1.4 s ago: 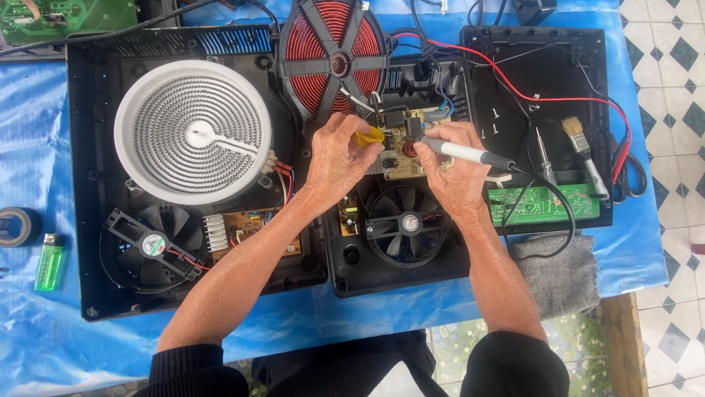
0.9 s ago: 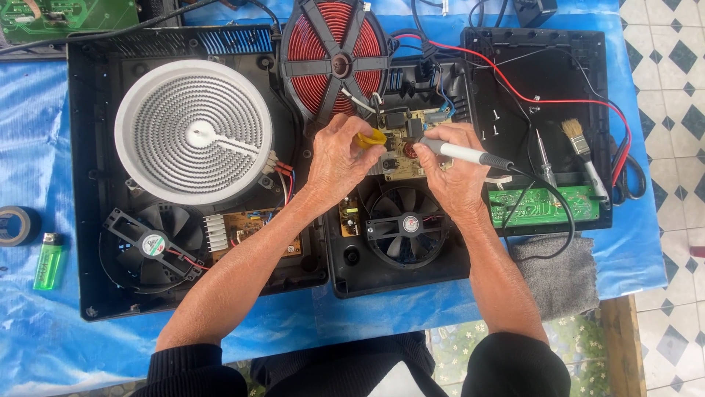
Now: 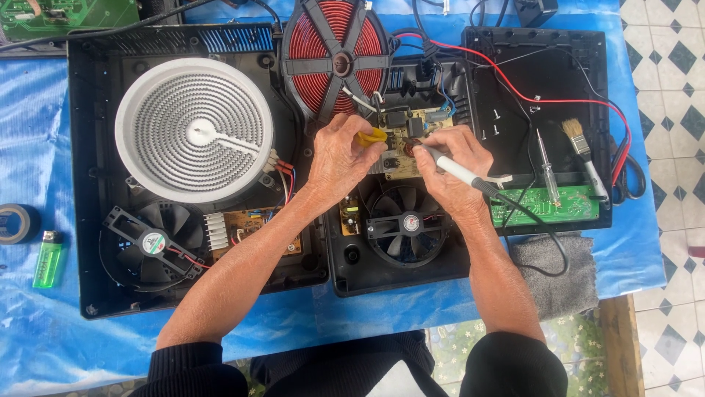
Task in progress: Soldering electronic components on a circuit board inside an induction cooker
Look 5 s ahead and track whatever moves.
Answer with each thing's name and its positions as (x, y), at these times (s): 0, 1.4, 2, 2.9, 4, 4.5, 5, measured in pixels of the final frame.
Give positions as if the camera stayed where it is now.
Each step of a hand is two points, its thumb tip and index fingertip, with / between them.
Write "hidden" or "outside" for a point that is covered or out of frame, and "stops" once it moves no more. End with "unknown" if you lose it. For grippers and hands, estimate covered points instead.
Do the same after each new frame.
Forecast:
left hand: (380, 143)/(369, 131) (382, 144)/(369, 132) (382, 145)/(370, 134) (376, 145)/(362, 135) (380, 143)/(371, 137) (375, 138)/(367, 139) (377, 150)/(368, 155)
right hand: (416, 147)/(427, 143) (422, 142)/(428, 151) (427, 141)/(431, 151) (432, 135)/(439, 145) stops

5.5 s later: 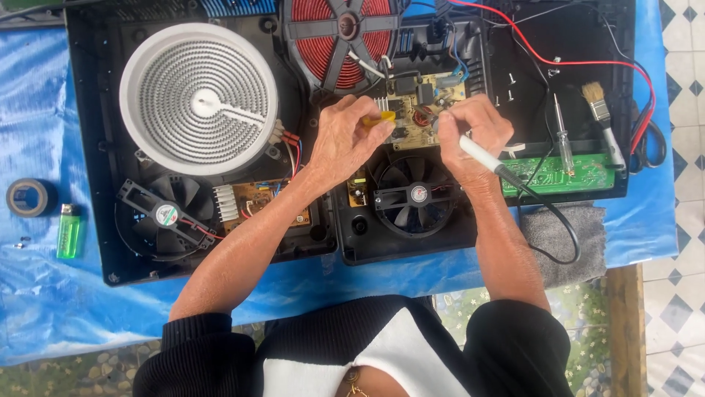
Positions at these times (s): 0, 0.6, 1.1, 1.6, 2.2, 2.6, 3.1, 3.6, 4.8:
small yellow plastic cap: (381, 118) (386, 129) stops
left hand: (391, 123)/(379, 125) (394, 136)/(384, 132) (399, 140)/(385, 136) stops
right hand: (447, 107)/(448, 124) (451, 106)/(451, 126) (454, 112)/(463, 143) (449, 114)/(455, 142) (443, 118)/(454, 145) (435, 120)/(448, 145) (443, 118)/(452, 146) (443, 118)/(452, 145) (447, 110)/(453, 136)

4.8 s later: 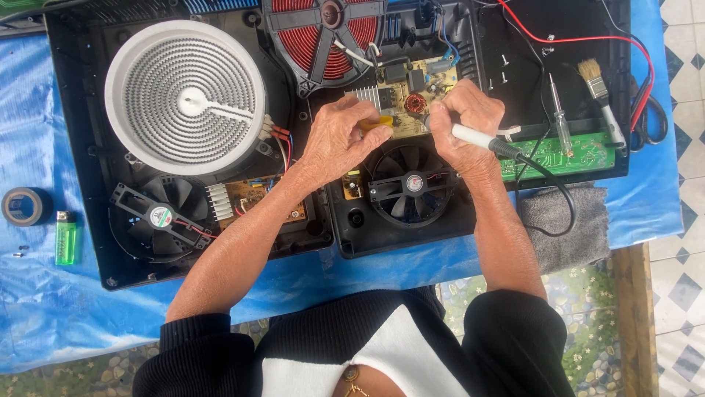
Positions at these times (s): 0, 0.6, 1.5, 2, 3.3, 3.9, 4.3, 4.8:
left hand: (388, 129)/(377, 128) (390, 126)/(377, 133) (383, 130)/(362, 144) (383, 129)/(373, 136) stops

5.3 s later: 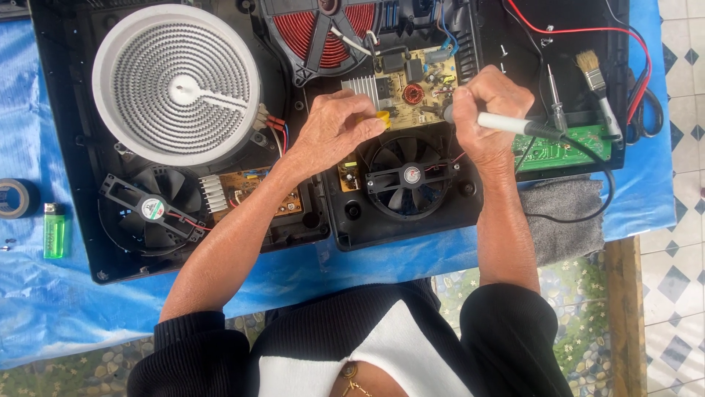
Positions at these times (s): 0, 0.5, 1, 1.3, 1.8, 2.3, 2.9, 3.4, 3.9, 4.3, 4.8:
white-handled soldering iron: (490, 120) (486, 120) (484, 119) (495, 117) (490, 119) (492, 120) (472, 102) (478, 82) (469, 64) (462, 73) (460, 72)
small yellow plastic cap: (382, 119) (387, 129) (390, 130) (393, 126) (392, 129) (388, 128) (360, 120) (350, 130) (347, 119) (351, 109) (371, 105)
left hand: (385, 123)/(368, 134) (387, 133)/(369, 141) (391, 136)/(376, 141) (391, 134)/(376, 138) (392, 137)/(379, 137) (382, 135)/(375, 137) (360, 123)/(345, 131) (355, 134)/(333, 140) (346, 124)/(333, 131) (350, 117)/(340, 123) (371, 110)/(358, 112)
right hand: (462, 85)/(467, 118) (455, 85)/(467, 117) (455, 84)/(468, 117) (467, 81)/(477, 112) (462, 83)/(474, 116) (464, 84)/(472, 116) (426, 107)/(432, 87) (445, 79)/(451, 70) (439, 57)/(442, 52) (433, 65)/(437, 66) (431, 62)/(437, 62)

